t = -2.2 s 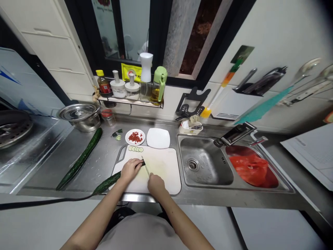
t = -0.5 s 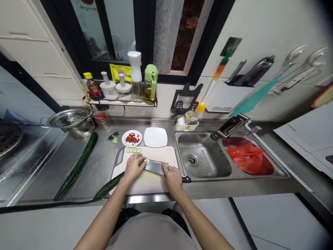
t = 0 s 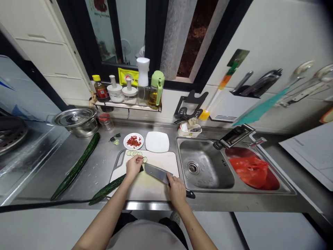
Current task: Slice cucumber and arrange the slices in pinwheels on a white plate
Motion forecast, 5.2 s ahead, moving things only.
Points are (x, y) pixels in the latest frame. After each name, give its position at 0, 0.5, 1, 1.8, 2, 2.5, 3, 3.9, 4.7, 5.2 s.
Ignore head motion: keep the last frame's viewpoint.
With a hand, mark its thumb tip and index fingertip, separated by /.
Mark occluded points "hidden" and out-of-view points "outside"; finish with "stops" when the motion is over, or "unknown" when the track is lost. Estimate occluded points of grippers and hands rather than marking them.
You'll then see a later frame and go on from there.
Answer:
kitchen knife with black handle: (165, 178) (166, 177) (167, 177) (159, 173) (157, 173) (155, 177) (152, 178) (147, 178) stops
left hand: (142, 159)/(143, 158) (140, 154)/(141, 153) (140, 153)/(141, 154) (138, 164)/(139, 164) (139, 168)/(141, 166) stops
right hand: (169, 184)/(167, 173) (170, 183)/(169, 173) (171, 183)/(168, 173) (161, 176)/(158, 176) (158, 176)/(156, 178) (155, 179)/(155, 180) (153, 179)/(152, 179) (150, 182)/(149, 181) stops

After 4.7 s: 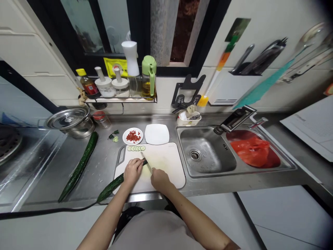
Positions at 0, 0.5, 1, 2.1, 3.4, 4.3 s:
kitchen knife with black handle: (150, 169) (150, 170) (150, 170) (151, 169) (154, 177) (169, 167)
left hand: (142, 163)/(145, 161) (142, 163)/(145, 161) (142, 163)/(145, 160) (142, 163)/(145, 160) (142, 163)/(144, 161) (152, 158)/(152, 154)
right hand: (154, 175)/(153, 174) (154, 175)/(152, 174) (154, 176)/(152, 175) (155, 178)/(152, 176) (159, 182)/(157, 181) (170, 172)/(169, 163)

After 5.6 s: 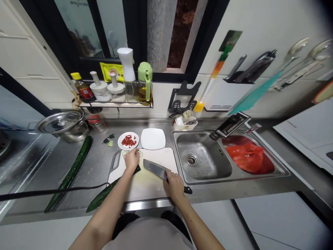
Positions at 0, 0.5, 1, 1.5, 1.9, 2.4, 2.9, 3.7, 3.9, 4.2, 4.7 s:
kitchen knife with black handle: (163, 173) (164, 174) (163, 174) (160, 171) (149, 173) (145, 175) (148, 181) (143, 174) (144, 175) (146, 180) (142, 173)
left hand: (137, 152)/(139, 150) (138, 151)/(139, 151) (138, 152)/(139, 151) (133, 165)/(134, 164) (136, 168)/(139, 167) stops
right hand: (167, 179)/(166, 170) (168, 180)/(166, 171) (167, 179)/(165, 173) (162, 175)/(160, 174) (152, 177)/(151, 178) (148, 180)/(147, 179) (152, 187)/(150, 185) (145, 178)/(144, 176) (146, 181)/(145, 179) (150, 187)/(148, 185) (145, 179)/(144, 177)

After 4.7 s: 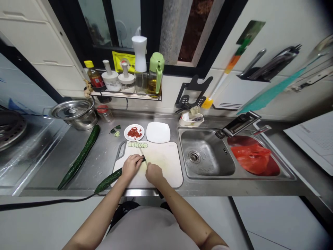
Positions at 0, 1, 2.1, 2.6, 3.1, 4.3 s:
kitchen knife with black handle: (147, 163) (150, 170) (160, 171) (164, 170) (164, 170) (168, 167)
thin cucumber slice: hidden hidden hidden (152, 163) (148, 153) (147, 145)
left hand: (142, 159)/(144, 158) (142, 159)/(144, 158) (146, 159)/(147, 154) (153, 163)/(154, 161) (147, 152)/(147, 151) (138, 160)/(136, 154)
right hand: (149, 170)/(148, 167) (154, 176)/(152, 174) (166, 174)/(161, 172) (168, 173)/(164, 164) (169, 174)/(166, 166) (170, 168)/(169, 166)

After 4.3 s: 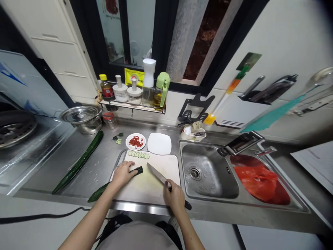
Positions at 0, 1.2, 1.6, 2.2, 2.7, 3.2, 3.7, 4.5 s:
kitchen knife with black handle: (165, 182) (164, 180) (163, 180) (165, 181) (167, 181) (167, 181) (154, 187) (152, 187)
cucumber with cut end: (114, 183) (102, 160) (103, 161) (102, 164) stops
thin cucumber slice: (147, 156) (147, 156) (147, 156) (147, 156) (147, 156) (146, 161) (139, 169) (138, 169)
left hand: (136, 170)/(134, 164) (110, 159)/(108, 153) (111, 159)/(108, 154) (136, 161)/(137, 157) (145, 157)/(145, 155) (143, 160)/(144, 158) (135, 166)/(138, 166) (134, 168)/(137, 166)
right hand: (167, 183)/(167, 180) (166, 182)/(166, 180) (166, 181)/(166, 180) (167, 184)/(167, 182) (169, 184)/(167, 185) (169, 184)/(169, 185) (158, 192)/(158, 192) (157, 193)/(156, 193)

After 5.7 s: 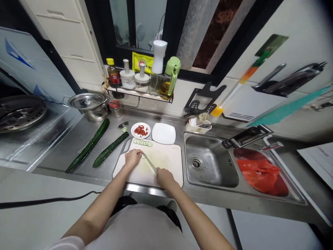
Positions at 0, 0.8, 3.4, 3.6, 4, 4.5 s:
kitchen knife with black handle: (155, 169) (155, 171) (167, 171) (167, 171) (164, 172) (158, 175)
thin cucumber slice: (150, 144) (150, 144) (151, 145) (150, 148) (146, 158) (144, 158)
thin cucumber slice: (143, 156) (144, 157) (135, 147) stops
left hand: (140, 154)/(143, 153) (141, 156)/(143, 153) (149, 145)/(150, 145) (148, 147)/(149, 147) (144, 157)/(145, 156) (140, 155)/(143, 156)
right hand: (160, 175)/(157, 173) (161, 177)/(158, 175) (169, 175)/(167, 176) (169, 174)/(167, 176) (166, 175)/(165, 176) (162, 179)/(161, 178)

